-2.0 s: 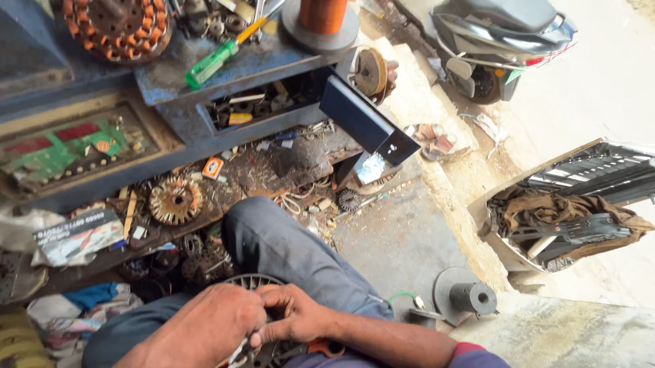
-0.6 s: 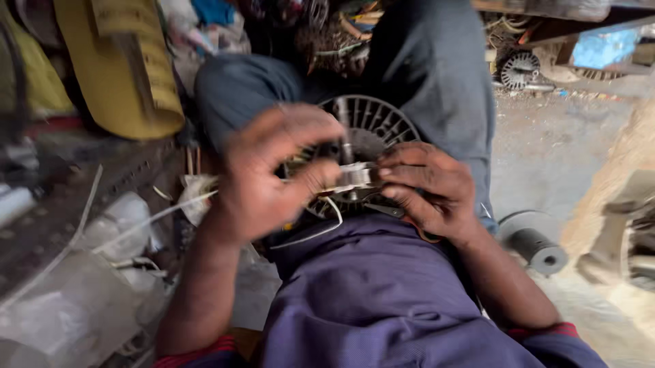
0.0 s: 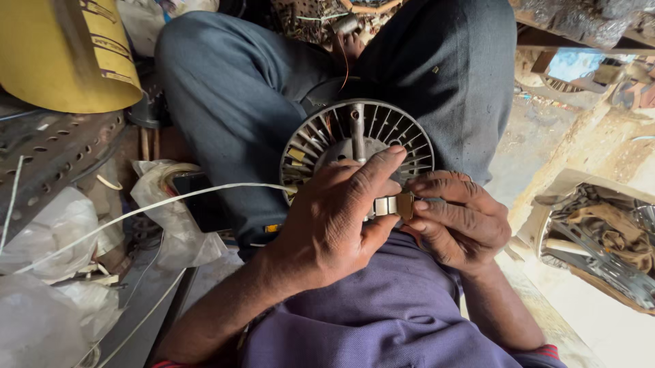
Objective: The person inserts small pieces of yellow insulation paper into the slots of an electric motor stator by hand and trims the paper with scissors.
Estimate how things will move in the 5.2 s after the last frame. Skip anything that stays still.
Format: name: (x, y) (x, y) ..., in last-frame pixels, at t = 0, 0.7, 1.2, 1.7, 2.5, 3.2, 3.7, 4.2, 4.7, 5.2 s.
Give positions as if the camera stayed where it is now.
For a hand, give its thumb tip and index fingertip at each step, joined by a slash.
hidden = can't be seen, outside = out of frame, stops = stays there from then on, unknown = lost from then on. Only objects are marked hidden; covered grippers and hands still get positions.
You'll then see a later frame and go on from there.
motor stator with shaft: (377, 204) (380, 194) (368, 185) (369, 213) stops
orange-handled scissors: (443, 258) (443, 258) (443, 258) (443, 258) (418, 239) (411, 307) (402, 303) (399, 296) (405, 304) (403, 301)
small yellow insulation paper piece: (405, 204) (406, 190) (409, 199) (403, 286) (402, 269) (403, 273) (409, 261) (410, 265) (417, 277) (415, 279)
left hand: (396, 217)/(396, 149) (382, 221)/(387, 176) (392, 227)/(400, 197) (404, 308)/(414, 279) (393, 280)/(403, 277) (403, 278)/(411, 271) (406, 274)/(418, 261) (409, 277)/(422, 266) (407, 276)/(427, 273) (409, 279)/(424, 277)
right hand: (411, 225)/(419, 202) (402, 217)/(409, 191) (391, 219)/(407, 191) (409, 271)/(398, 259) (432, 266)/(417, 240) (415, 334)/(398, 276) (401, 325)/(391, 270) (399, 313)/(388, 264) (398, 318)/(394, 267) (399, 313)/(395, 264)

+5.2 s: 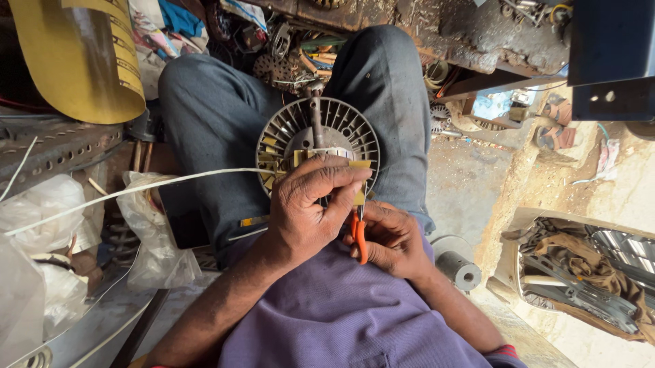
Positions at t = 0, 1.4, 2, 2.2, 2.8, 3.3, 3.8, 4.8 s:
motor stator with shaft: (322, 152) (322, 152) (322, 152) (322, 152) (322, 152) (332, 152) (343, 153) (312, 158)
orange-handled scissors: (359, 225) (372, 206) (370, 208) stops
small yellow insulation paper piece: (359, 178) (323, 184) (347, 175) (349, 164) (355, 168) (349, 152) stops
left hand: (355, 182)/(364, 170) (320, 182)/(318, 162) (341, 186)/(340, 176) (345, 183)/(351, 168) (342, 174)/(351, 150) (343, 158)/(339, 105) (355, 165)/(366, 150) (81, 41)/(63, 30)
right hand: (361, 252)/(353, 209) (381, 224)/(372, 197) (359, 182)/(357, 173) (357, 175)/(355, 163) (353, 185)/(367, 147) (350, 166)/(365, 119) (357, 169)/(362, 154) (369, 203)/(368, 177)

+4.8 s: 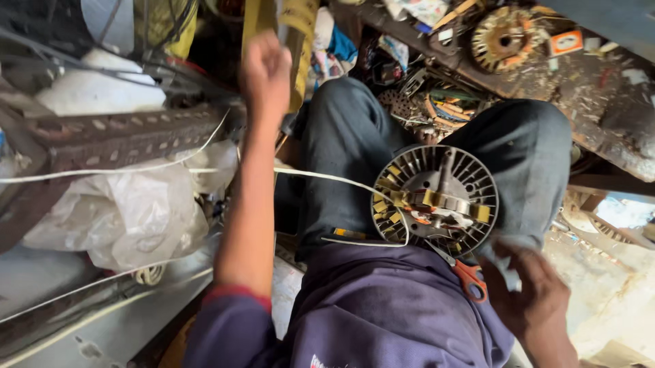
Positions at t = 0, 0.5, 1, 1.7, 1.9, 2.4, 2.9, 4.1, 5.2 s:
orange-handled scissors: (461, 271) (468, 273) (423, 290) (336, 210) (333, 210) (323, 197) (317, 192) (350, 262) (365, 172)
rolled yellow insulation paper sheet: (287, 41) (280, 57) (311, 129) (298, 122) (301, 124) (296, 122) (290, 116) (277, 129) (298, 85)
left hand: (289, 54)/(280, 43) (283, 9)/(273, 3) (309, 153)/(294, 108) (313, 163)/(316, 132) (312, 164)/(314, 133) (302, 164)/(304, 134) (297, 163)/(299, 136) (261, 152)/(244, 76) (282, 132)/(269, 119)
right hand: (477, 267)/(486, 243) (475, 291)/(476, 254) (430, 326)/(418, 277) (344, 228)/(327, 205) (340, 228)/(324, 207) (326, 216)/(316, 198) (318, 211)/(311, 187) (356, 298)/(336, 256) (380, 204)/(343, 162)

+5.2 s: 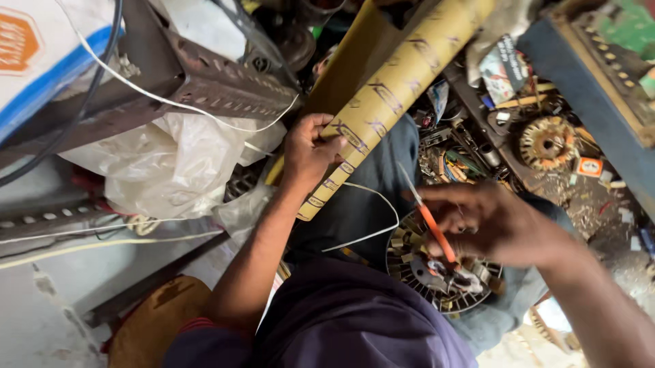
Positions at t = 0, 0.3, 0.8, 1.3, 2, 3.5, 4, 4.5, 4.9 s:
orange-handled scissors: (428, 217) (379, 171) (362, 156) (362, 156) (363, 159) (353, 137) (573, 251) (457, 322) (461, 311)
rolled yellow insulation paper sheet: (379, 102) (385, 83) (387, 75) (386, 76) (386, 73) (361, 95) stops
small yellow insulation paper piece: hidden hidden hidden hidden hidden (336, 138) (379, 143) (480, 306) (470, 287)
left hand: (343, 138)/(335, 120) (328, 136)/(320, 121) (323, 131)/(312, 117) (325, 133)/(311, 113) (325, 134)/(310, 112) (333, 135)/(326, 121) (357, 148)/(355, 135) (467, 286)/(480, 286) (456, 274)/(463, 259)
right hand: (436, 253)/(410, 198) (393, 188)/(364, 167) (374, 171)/(347, 154) (379, 167)/(350, 157) (375, 175)/(350, 157) (361, 155)/(340, 127) (551, 272)/(561, 238) (458, 334)/(464, 314) (475, 306)/(483, 299)

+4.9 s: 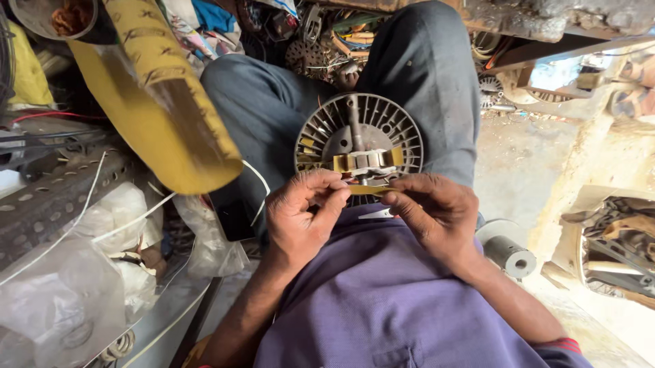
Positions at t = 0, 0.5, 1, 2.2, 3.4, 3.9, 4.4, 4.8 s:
small yellow insulation paper piece: (368, 189) (351, 176) (351, 173) (357, 164) hidden (352, 156) (368, 159) (373, 158)
left hand: (345, 191)/(337, 175) (343, 189)/(331, 175) (352, 192)/(335, 168) (346, 159)/(362, 148) (355, 178)/(350, 171) (354, 179)/(355, 160) (359, 170)/(359, 161) (361, 170)/(365, 160)
right hand: (390, 198)/(392, 187) (373, 189)/(373, 175) (363, 196)/(368, 169) (362, 181)/(357, 120) (365, 176)/(361, 124) (369, 183)/(368, 159) (387, 171)/(397, 154) (387, 167)/(390, 151)

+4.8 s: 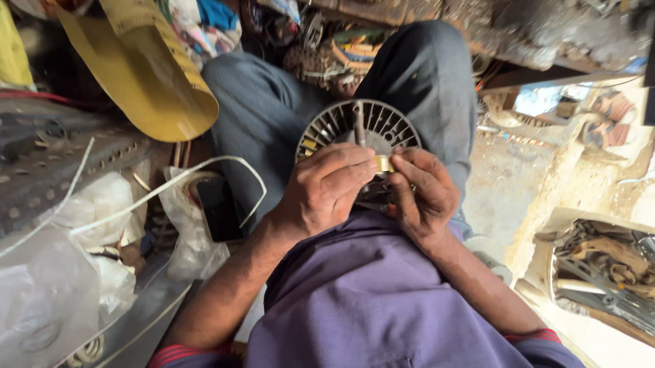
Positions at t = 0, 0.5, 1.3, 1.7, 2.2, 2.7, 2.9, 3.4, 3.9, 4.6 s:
thin copper wire: hidden hidden (391, 45) (410, 136) (362, 107) (391, 113) (400, 106) (368, 89) (414, 117) (383, 125)
left hand: (370, 175)/(375, 164) (364, 199)/(358, 171) (358, 164)/(343, 152) (390, 124)/(381, 119) (374, 196)/(367, 187) (359, 186)/(356, 179) (386, 155)/(368, 148) (379, 154)/(379, 146) (402, 131)/(385, 119) (374, 187)/(368, 178)
right hand: (393, 174)/(398, 158) (426, 164)/(418, 140) (371, 115)/(368, 109) (431, 134)/(435, 128) (372, 94)/(382, 85) (403, 89)/(407, 83) (428, 79)/(435, 70) (424, 245)/(416, 233) (433, 113)/(435, 105) (393, 117)/(390, 110)

